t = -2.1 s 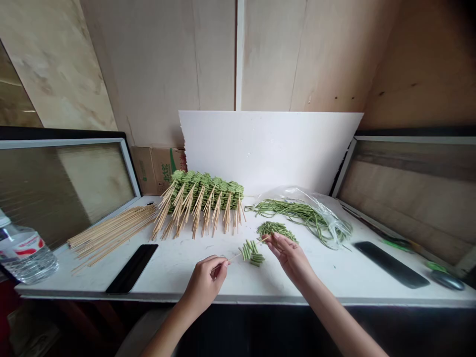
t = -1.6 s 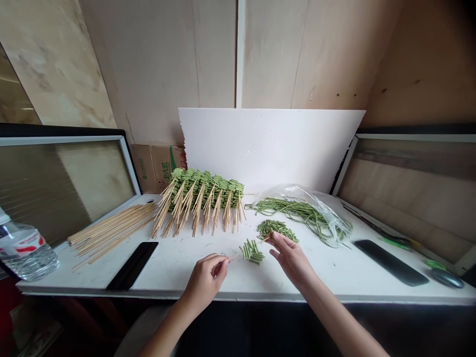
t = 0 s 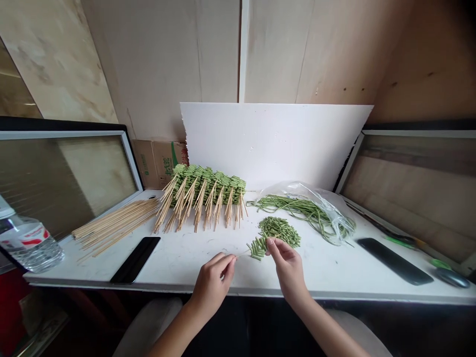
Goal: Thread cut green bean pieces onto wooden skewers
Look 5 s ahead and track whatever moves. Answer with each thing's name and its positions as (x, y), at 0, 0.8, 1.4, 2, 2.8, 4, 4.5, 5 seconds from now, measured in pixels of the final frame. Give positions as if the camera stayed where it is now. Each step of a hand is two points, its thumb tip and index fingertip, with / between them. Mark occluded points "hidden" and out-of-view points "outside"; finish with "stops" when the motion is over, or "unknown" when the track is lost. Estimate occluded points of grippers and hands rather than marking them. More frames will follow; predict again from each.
wooden skewer with green bean pieces: (253, 249) (246, 239) (250, 244) (250, 246) (250, 247) (247, 238) (245, 236) (247, 240)
cut green bean piece: hidden (258, 252) (276, 232) (271, 234) (273, 233) hidden hidden hidden
cut green bean piece: hidden hidden hidden hidden hidden (260, 250) (258, 250) (270, 234)
left hand: (234, 261)/(241, 266) (229, 256)/(233, 258) (231, 259)/(236, 262) (230, 258)/(233, 265) (230, 259)/(233, 264) (226, 254)/(232, 256) stops
right hand: (267, 241)/(265, 244) (258, 251)/(258, 252) (280, 234)/(278, 227) (277, 236)/(273, 230) (278, 234)/(273, 233) (265, 240)/(260, 235) (260, 250)/(257, 250) (273, 233)/(270, 233)

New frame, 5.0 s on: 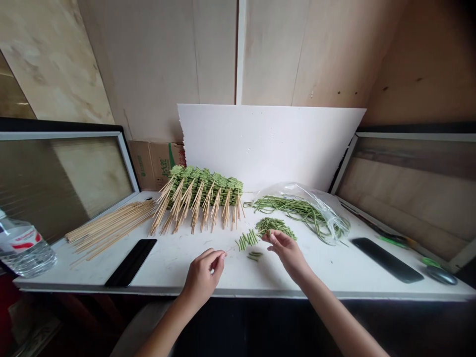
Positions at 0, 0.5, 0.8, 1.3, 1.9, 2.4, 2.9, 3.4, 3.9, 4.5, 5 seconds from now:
cut green bean piece: hidden hidden hidden hidden hidden hidden (255, 252) (263, 239) stops
right hand: (270, 234)/(267, 234) (272, 232)/(267, 232) (273, 232)/(267, 233) (273, 234)/(266, 236) (271, 233)/(267, 234) (263, 240)/(264, 250) (257, 253)/(254, 253) (264, 240)/(263, 240) (272, 232)/(266, 234) (271, 233)/(266, 235) (265, 236)/(261, 239)

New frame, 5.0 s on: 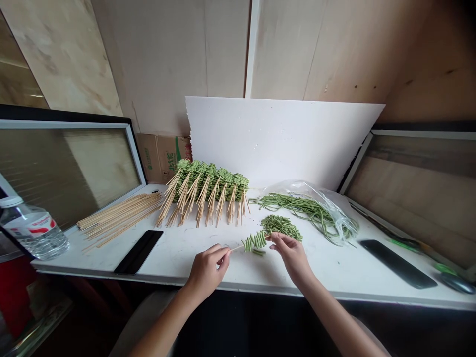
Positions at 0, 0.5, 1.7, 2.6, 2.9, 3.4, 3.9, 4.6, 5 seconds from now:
wooden skewer with green bean pieces: (251, 242) (249, 234) (252, 240) (252, 242) (253, 243) (246, 232) (246, 233) (251, 239) (252, 240)
cut green bean piece: (260, 251) (260, 251) (270, 234) (271, 236) (269, 239) hidden hidden hidden hidden
cut green bean piece: (258, 254) (258, 254) (258, 254) (258, 254) (258, 254) (258, 254) (258, 254) (272, 235) (272, 235)
left hand: (228, 253)/(233, 258) (226, 250)/(232, 252) (229, 252)/(232, 257) (228, 253)/(230, 262) (227, 254)/(232, 260) (222, 247)/(227, 248) (223, 247)/(227, 252) (227, 252)/(230, 259) (227, 252)/(230, 259)
right hand: (272, 233)/(267, 236) (268, 236)/(262, 235) (280, 230)/(272, 233) (277, 233)/(272, 234) (275, 235)/(270, 237) (267, 239)/(261, 237) (265, 250)/(261, 249) (278, 231)/(271, 235) (277, 233)/(272, 233)

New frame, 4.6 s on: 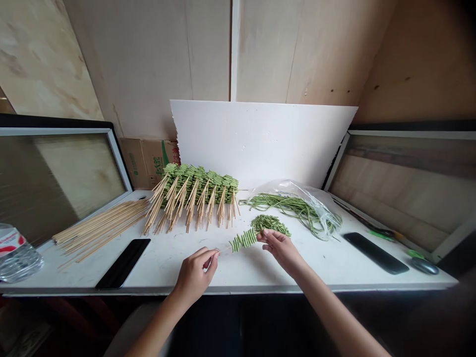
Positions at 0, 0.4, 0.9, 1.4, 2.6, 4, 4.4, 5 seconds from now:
left hand: (217, 256)/(219, 262) (217, 255)/(219, 262) (217, 257)/(221, 261) (216, 257)/(222, 260) (213, 253)/(219, 253) (219, 194)/(214, 190) unknown
right hand: (265, 230)/(260, 235) (265, 232)/(260, 233) (265, 233)/(261, 235) (263, 236)/(260, 238) (263, 234)/(261, 233) (285, 264)/(279, 259) (284, 267)/(279, 260) (281, 262)/(278, 253)

